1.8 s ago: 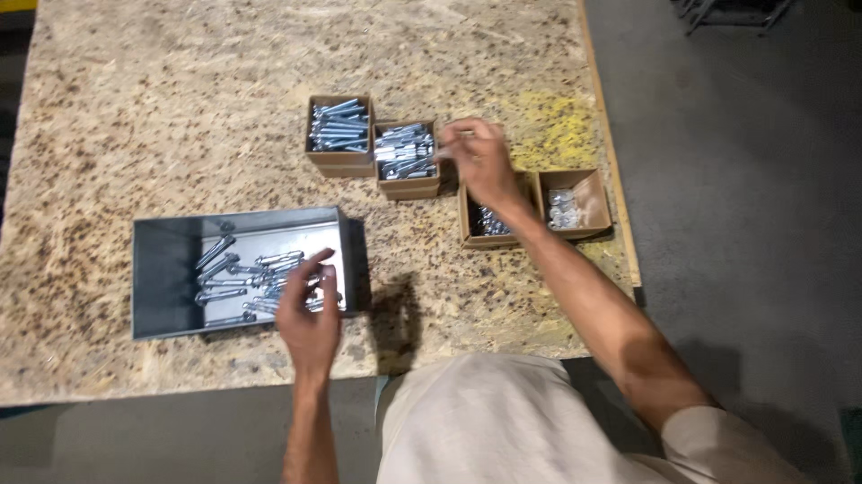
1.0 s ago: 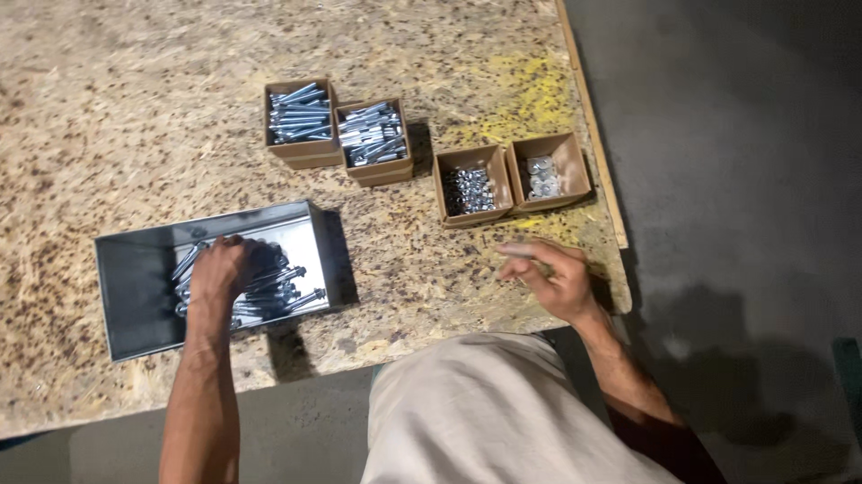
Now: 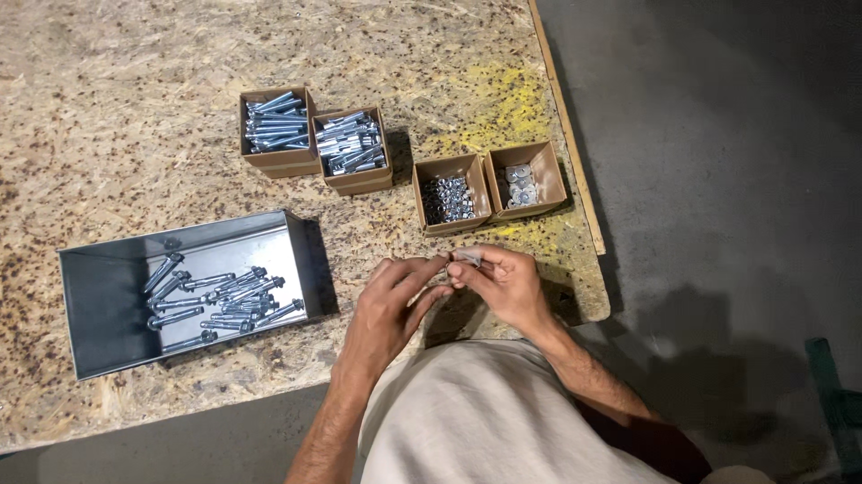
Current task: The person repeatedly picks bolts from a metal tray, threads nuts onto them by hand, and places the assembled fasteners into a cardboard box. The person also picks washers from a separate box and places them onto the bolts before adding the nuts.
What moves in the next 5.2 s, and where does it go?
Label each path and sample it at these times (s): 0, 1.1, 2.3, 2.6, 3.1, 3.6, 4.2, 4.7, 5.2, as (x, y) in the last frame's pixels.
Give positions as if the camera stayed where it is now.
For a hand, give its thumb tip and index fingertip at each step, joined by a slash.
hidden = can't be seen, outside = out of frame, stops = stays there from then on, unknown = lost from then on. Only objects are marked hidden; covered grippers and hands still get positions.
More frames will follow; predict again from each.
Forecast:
left hand: (445, 291)/(442, 260) (437, 283)/(439, 263) (431, 289)/(436, 274) (427, 287)/(432, 273) (436, 285)/(442, 273) (427, 284)/(434, 272) (423, 284)/(429, 274) (432, 286)/(437, 270) (432, 291)/(434, 274)
right hand: (457, 271)/(452, 257) (448, 271)/(443, 260) (448, 272)/(442, 273) (441, 281)/(442, 260) (450, 286)/(459, 256) (447, 284)/(447, 262) (441, 282)/(443, 259) (442, 283)/(452, 251) (446, 280)/(443, 265)

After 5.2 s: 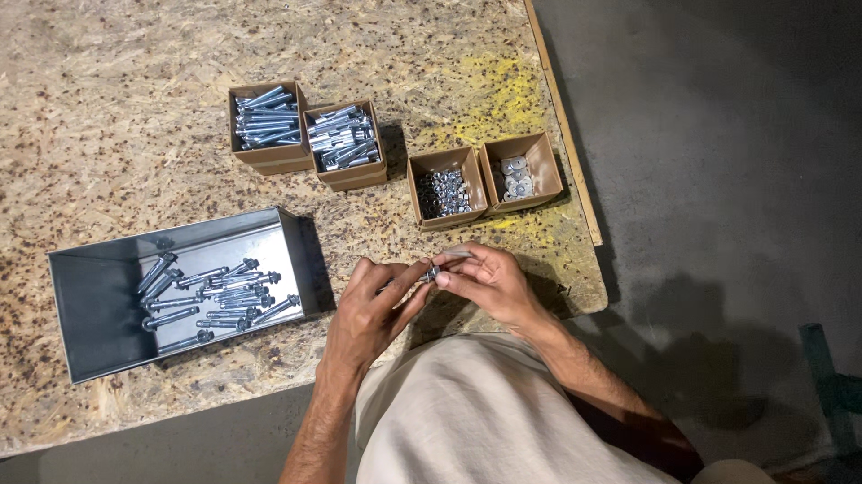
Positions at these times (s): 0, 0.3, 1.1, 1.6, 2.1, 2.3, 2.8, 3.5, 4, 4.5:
steel anchor bolt: (404, 284) (405, 286) (405, 279) (394, 283) (405, 275) (406, 276) (408, 280) (421, 268) (364, 240) (259, 133)
steel anchor sleeve: hidden hidden hidden hidden hidden hidden (418, 276) (431, 265) (501, 219) (509, 227)
small hex nut: (434, 273) (433, 278) (451, 260) hidden hidden hidden hidden hidden hidden hidden
flat steel washer: (428, 274) (428, 279) (423, 272) (411, 275) (456, 249) (521, 190) hidden hidden hidden hidden
left hand: (427, 286)/(428, 269) (425, 288)/(429, 272) (420, 285)/(423, 268) (408, 287)/(410, 266) (417, 282)/(419, 262) (418, 284)/(419, 266) (418, 291)/(415, 259) (405, 282)/(402, 264) (336, 257)/(334, 243) (235, 131)/(231, 123)
right hand: (441, 275)/(438, 259) (442, 270)/(435, 268) (452, 267)/(450, 246) (440, 233)/(433, 212) (452, 268)/(445, 236) (518, 194)/(518, 173) (422, 290)/(417, 277) (453, 264)/(446, 249) (523, 222)/(507, 223) (523, 240)/(518, 231)

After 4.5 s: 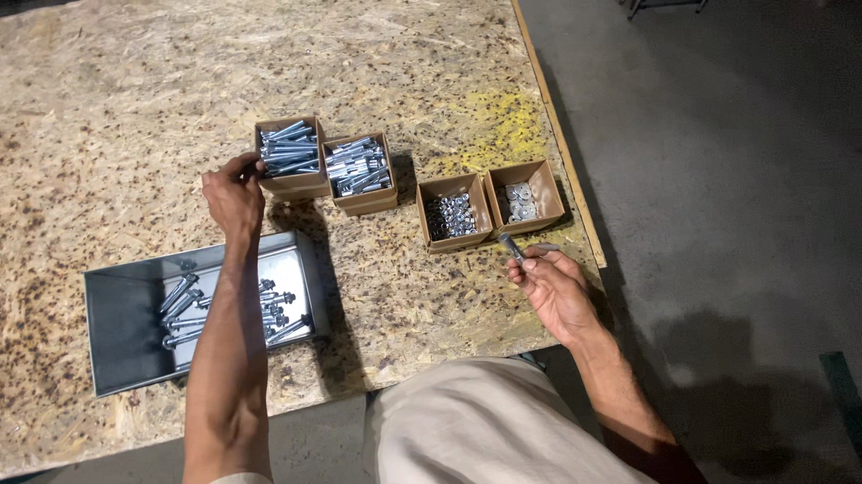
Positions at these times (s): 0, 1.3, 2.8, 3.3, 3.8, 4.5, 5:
steel anchor sleeve: (513, 249) (404, 161) hidden hidden hidden hidden hidden
steel anchor bolt: hidden hidden hidden hidden hidden (222, 268) (402, 271)
steel anchor sleeve: hidden hidden hidden hidden hidden (226, 272) (406, 273)
small hex nut: hidden hidden hidden hidden hidden (200, 251) (375, 259)
left hand: (258, 162)/(255, 155) (414, 320)/(422, 303) (250, 290)/(257, 276) (254, 307)/(263, 292) (254, 309)/(253, 279) (209, 259)/(201, 247) (375, 269)/(367, 254)
right hand: (527, 261)/(521, 252) (421, 172)/(417, 155) (490, 250)/(483, 245) (491, 281)/(484, 275) (482, 279)/(476, 272) (469, 287)/(460, 280) (434, 310)/(425, 289)

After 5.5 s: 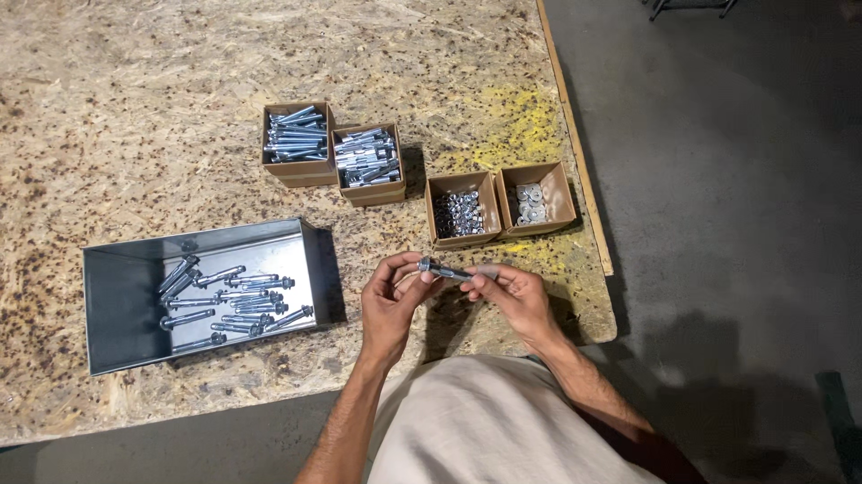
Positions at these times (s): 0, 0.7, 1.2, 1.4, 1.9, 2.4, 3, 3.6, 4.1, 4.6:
steel anchor bolt: (448, 272) (448, 269) (433, 282) (428, 286) (430, 291) (431, 289) (415, 290) (420, 283) (410, 286) (406, 287)
steel anchor sleeve: (453, 273) (452, 270) (442, 280) (438, 283) (427, 293) hidden hidden hidden hidden hidden
small hex nut: (424, 265) (424, 263) (453, 275) (448, 280) (454, 279) (457, 276) (480, 215) hidden hidden hidden
flat steel washer: (430, 266) (429, 265) (437, 270) (440, 273) (449, 279) (440, 279) (429, 280) (441, 271) (478, 250) (555, 188)
left hand: (426, 273)/(418, 257) (438, 275)/(429, 248) (449, 289)/(452, 269) (451, 292)/(450, 269) (449, 290)/(453, 273) (445, 291)/(454, 272) (430, 290)/(435, 270) (432, 288)/(439, 270) (424, 289)/(428, 273) (411, 292)/(419, 277)
right hand: (475, 278)/(468, 267) (478, 270)/(469, 268) (461, 276)/(459, 261) (457, 280)/(453, 267) (458, 286)/(463, 247) (459, 283)/(461, 254) (482, 228)/(486, 200) (442, 287)/(438, 264) (475, 268)/(476, 240) (552, 202)/(559, 180)

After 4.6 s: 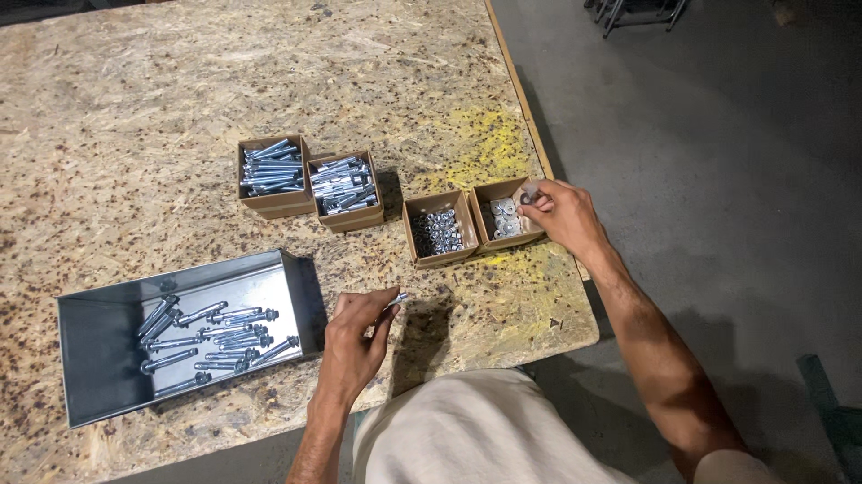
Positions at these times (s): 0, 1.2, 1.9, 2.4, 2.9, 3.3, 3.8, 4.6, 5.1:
steel anchor bolt: (387, 308) (415, 300) (410, 286) (409, 278) (392, 269) (383, 265) (372, 265) (244, 143) hidden
steel anchor sleeve: hidden (417, 300) (416, 285) (424, 272) (458, 250) (455, 252) (456, 255) (463, 255) (472, 257)
left hand: (392, 312)/(398, 298) (415, 313)/(426, 279) (411, 300)/(393, 279) (391, 292)/(394, 272) (374, 284)/(380, 267) (368, 281)/(367, 263) (356, 276)/(353, 267) (230, 149)/(231, 139) (239, 152)/(250, 139)
right hand: (522, 215)/(527, 193) (431, 300)/(425, 285) (444, 279)/(438, 271) (449, 267)/(442, 256) (472, 252)/(468, 235) (471, 250)/(467, 236) (474, 255)/(469, 240) (481, 254)/(475, 238) (486, 258)/(483, 242)

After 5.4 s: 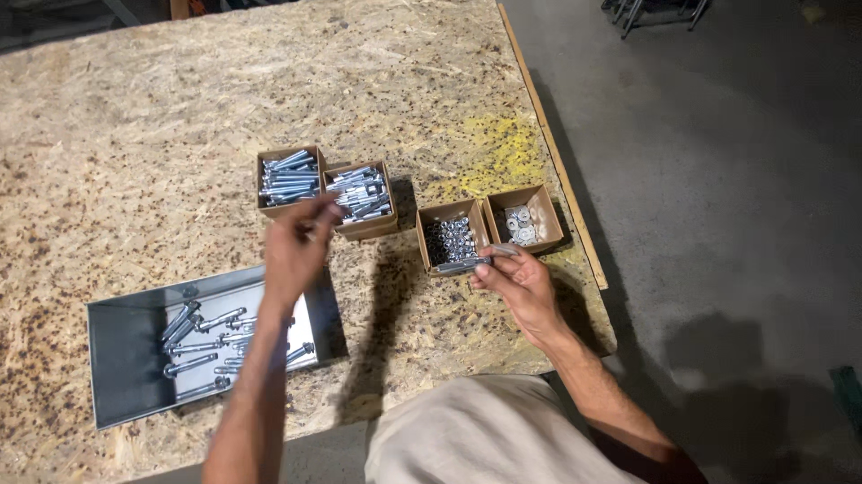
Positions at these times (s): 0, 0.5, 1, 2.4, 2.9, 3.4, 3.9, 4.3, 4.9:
steel anchor sleeve: (463, 263) (435, 285) (382, 189) hidden hidden hidden hidden hidden hidden
steel anchor bolt with sleeve: hidden hidden hidden hidden (255, 290) (416, 308) (419, 312) (420, 311) (407, 315)
small hex nut: hidden hidden hidden hidden (247, 273) (436, 301) (438, 305) (439, 301) (464, 255)
left hand: (330, 215)/(344, 196) (412, 302)/(416, 288) (359, 216)/(354, 195) (260, 324)/(271, 319) (256, 280)/(259, 267) (428, 317)/(429, 297) (431, 318)/(435, 310) (428, 317)/(433, 309) (419, 319)/(423, 307)
right hand: (483, 271)/(483, 251) (451, 292)/(451, 267) (395, 195)/(393, 186) (501, 236)/(491, 228) (492, 277)/(484, 266) (445, 302)/(441, 285) (449, 304)/(447, 289) (442, 315)/(443, 285) (463, 259)/(463, 230)

